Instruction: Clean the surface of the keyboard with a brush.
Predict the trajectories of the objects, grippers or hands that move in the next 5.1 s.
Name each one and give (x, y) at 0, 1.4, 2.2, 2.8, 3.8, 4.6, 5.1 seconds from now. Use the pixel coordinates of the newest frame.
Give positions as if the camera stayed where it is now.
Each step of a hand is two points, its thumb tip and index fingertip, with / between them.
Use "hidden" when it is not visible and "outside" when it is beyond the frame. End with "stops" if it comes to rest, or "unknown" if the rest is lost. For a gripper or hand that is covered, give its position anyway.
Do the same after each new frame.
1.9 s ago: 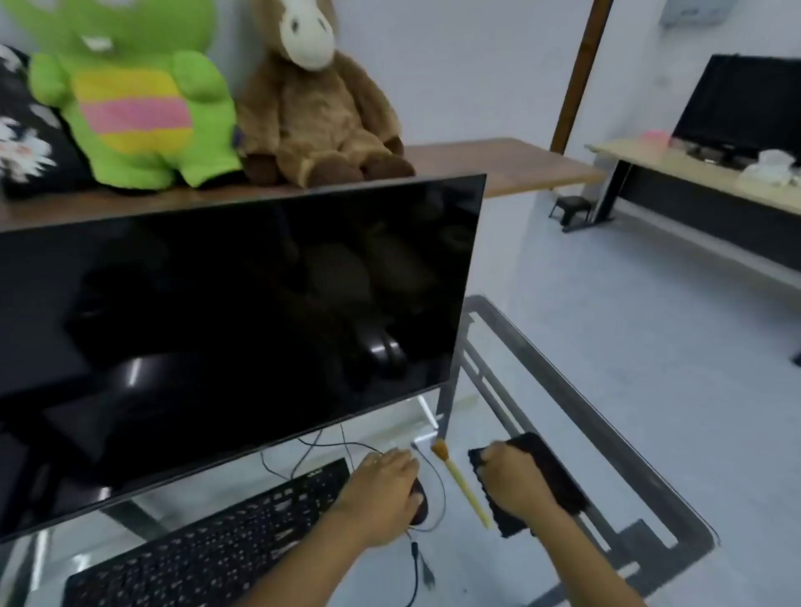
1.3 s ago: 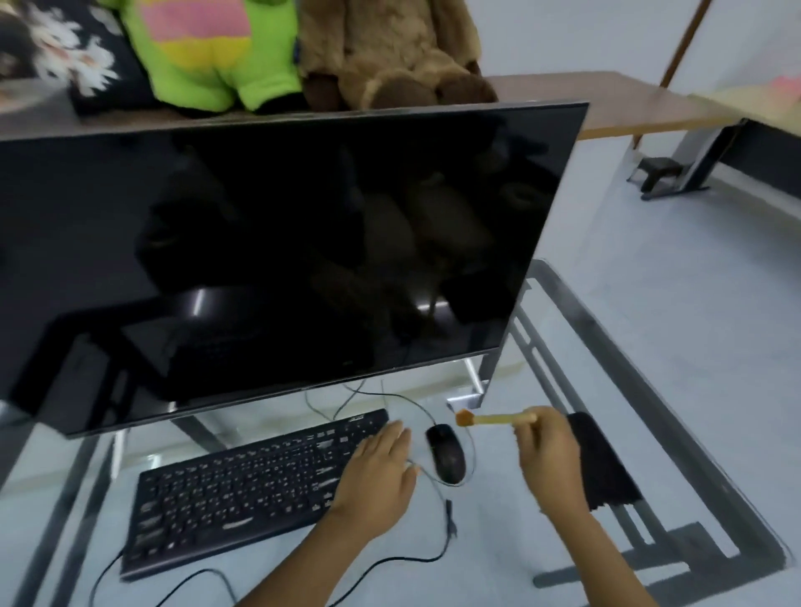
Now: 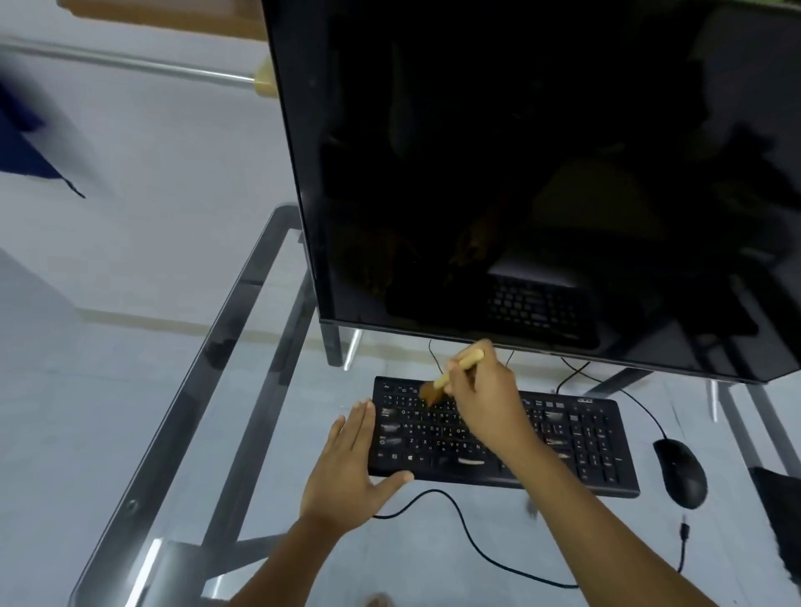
small brush with yellow handle and brown bristles: (451, 375) (442, 399) (433, 443) (420, 365) (454, 373) (465, 400) (503, 383)
left hand: (412, 470)/(370, 400) (411, 466)/(372, 401) (411, 471)/(369, 403) (412, 467)/(370, 400) (410, 467)/(369, 402) (410, 469)/(370, 400) (480, 470)/(452, 404)
right hand: (448, 364)/(453, 370) (441, 376)/(452, 385) (433, 412)/(443, 426) (423, 355)/(427, 363) (447, 370)/(447, 374) (469, 388)/(468, 395) (510, 379)/(507, 382)

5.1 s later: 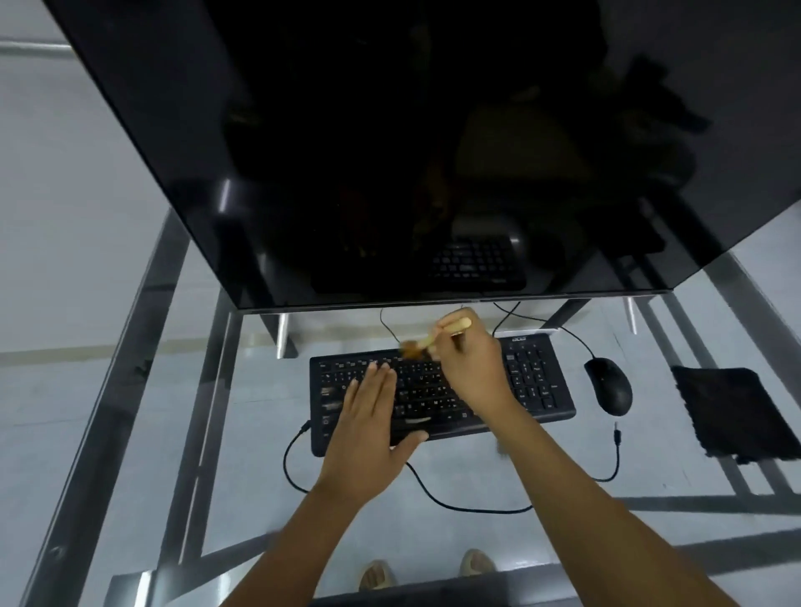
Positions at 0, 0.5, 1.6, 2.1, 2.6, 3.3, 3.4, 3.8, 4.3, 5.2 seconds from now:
small brush with yellow handle and brown bristles: (434, 337) (451, 364) (505, 348) (494, 365) (575, 347) (587, 373) (594, 362) (567, 374) (556, 350) (560, 363)
left hand: (425, 425)/(391, 368) (431, 430)/(394, 373) (455, 425)/(411, 363) (475, 421)/(435, 359) (502, 411)/(463, 348) (506, 414)/(466, 352) (506, 414)/(466, 353) (503, 415)/(466, 351) (489, 418)/(461, 360) (486, 422)/(461, 363)
right hand: (440, 331)/(437, 335) (463, 351)/(463, 353) (508, 341)/(507, 345) (503, 347)/(503, 350) (583, 336)/(584, 341) (591, 348)/(595, 361) (594, 347)/(597, 360) (575, 345)/(580, 356) (566, 332)/(564, 338) (575, 340)/(570, 348)

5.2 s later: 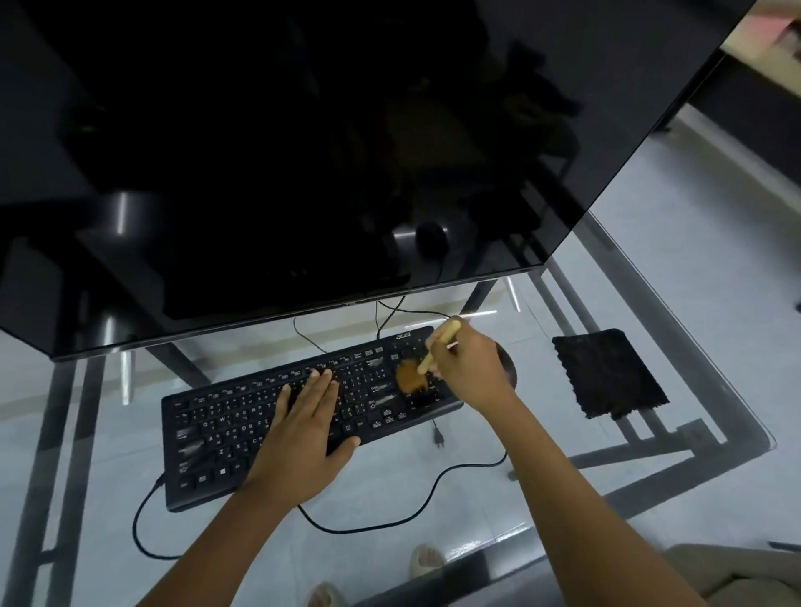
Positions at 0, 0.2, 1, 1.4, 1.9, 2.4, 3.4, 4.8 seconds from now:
small brush with yellow handle and brown bristles: (429, 357) (426, 337) (324, 350) (270, 386) (220, 409) (174, 390) (243, 405) (246, 368)
left hand: (358, 434)/(335, 373) (342, 432)/(318, 376) (223, 479)/(169, 434) (225, 485)/(157, 439) (224, 482)/(156, 442) (226, 483)/(156, 442) (219, 482)/(145, 441) (219, 484)/(150, 443)
right hand: (440, 331)/(437, 339) (435, 327)/(431, 333) (323, 342)/(320, 347) (272, 363)/(275, 367) (216, 381)/(222, 386) (169, 371)/(173, 377) (241, 396)/(236, 402) (245, 356)/(244, 360)

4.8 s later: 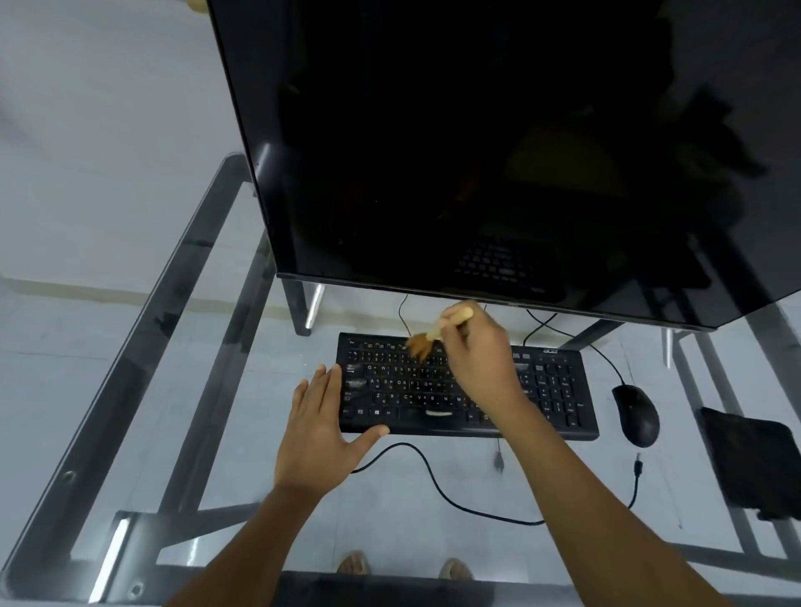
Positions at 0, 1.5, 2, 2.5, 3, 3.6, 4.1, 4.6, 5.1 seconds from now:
small brush with yellow handle and brown bristles: (439, 330) (527, 369) (547, 334) (623, 354) (624, 366) (611, 403) (613, 364) (545, 354) (502, 346)
left hand: (387, 420)/(334, 365) (463, 430)/(420, 364) (481, 430)/(443, 368) (506, 429)/(469, 364) (530, 417)/(494, 351) (524, 422)/(490, 356) (507, 425)/(481, 363) (481, 411)/(454, 362) (396, 407)/(350, 364)
right hand: (442, 320)/(439, 323) (531, 361)/(527, 365) (549, 330)/(545, 332) (639, 346)/(633, 349) (635, 355)/(631, 359) (628, 380)/(626, 390) (627, 346)/(622, 351) (555, 342)/(554, 345) (506, 338)/(506, 342)

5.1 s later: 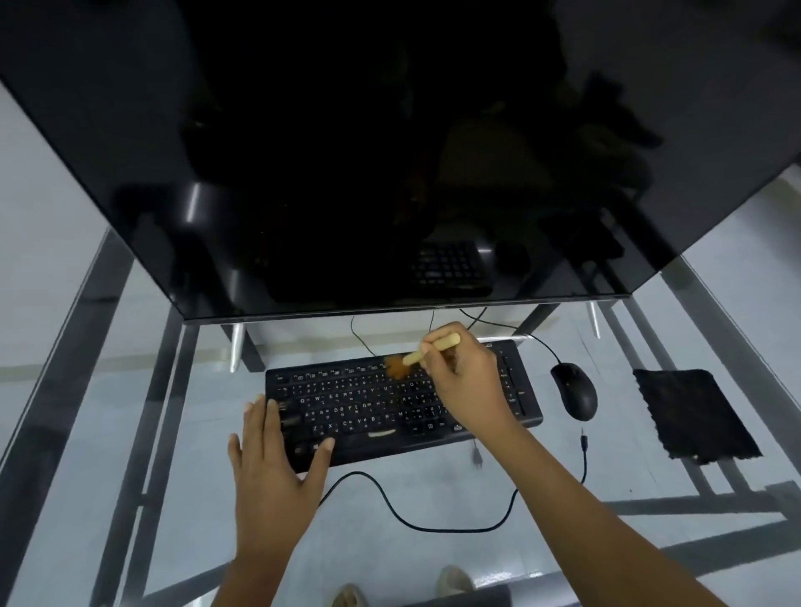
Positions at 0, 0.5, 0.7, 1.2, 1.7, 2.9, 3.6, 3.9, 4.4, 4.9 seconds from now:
small brush with yellow handle and brown bristles: (422, 354) (366, 352) (344, 379) (296, 438) (288, 354) (349, 355) (365, 367) (351, 394) (334, 414) (350, 386)
left hand: (328, 440)/(275, 404) (323, 469)/(260, 423) (321, 464)/(261, 422) (317, 464)/(259, 425) (319, 462)/(260, 422) (319, 461)/(260, 418) (322, 463)/(253, 418) (335, 462)/(266, 401) (326, 467)/(258, 409) (324, 465)/(257, 410)
right hand: (425, 345)/(425, 349) (368, 353)/(360, 353) (345, 366)/(346, 370) (297, 421)/(299, 428) (289, 341)/(289, 348) (353, 350)/(345, 354) (366, 356)/(362, 361) (345, 381)/(347, 385) (330, 387)/(334, 396) (356, 361)/(353, 366)

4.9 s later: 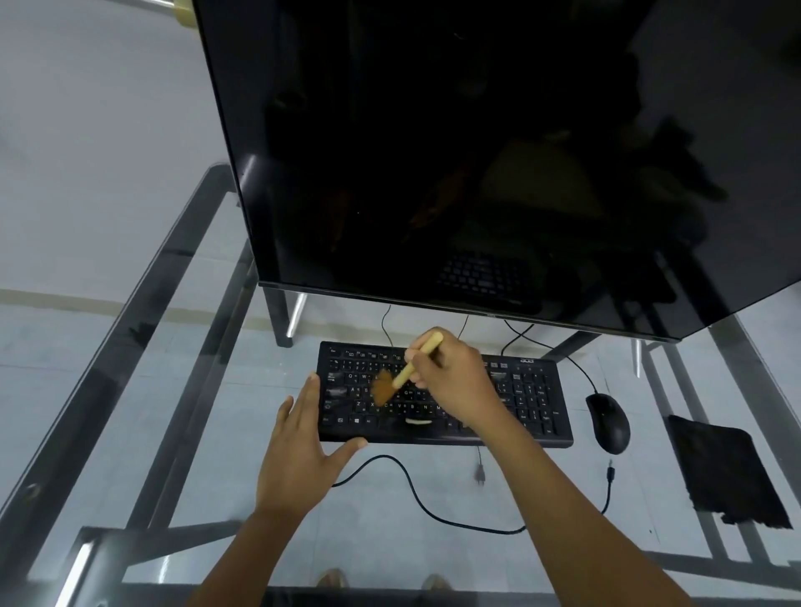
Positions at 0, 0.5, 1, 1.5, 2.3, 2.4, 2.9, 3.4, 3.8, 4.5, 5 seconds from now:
small brush with yellow handle and brown bristles: (407, 369) (444, 362) (461, 370) (478, 385) (519, 357) (495, 381) (585, 378) (588, 394) (600, 389) (487, 376) (441, 353)
left hand: (367, 438)/(314, 374) (384, 397)/(325, 340) (425, 394)/(401, 360) (417, 387)/(402, 360) (434, 388)/(414, 359) (437, 387)/(415, 358) (473, 394)/(450, 361) (479, 400)/(455, 367) (479, 402)/(456, 368) (382, 406)/(340, 367) (384, 435)/(327, 363)
right hand: (417, 348)/(413, 352) (454, 341)/(453, 346) (475, 348)/(474, 351) (489, 355)/(487, 362) (523, 354)/(527, 353) (507, 365)/(509, 364) (602, 367)/(601, 370) (598, 379)/(599, 386) (604, 379)/(603, 381) (498, 351)/(503, 362) (444, 340)/(443, 346)

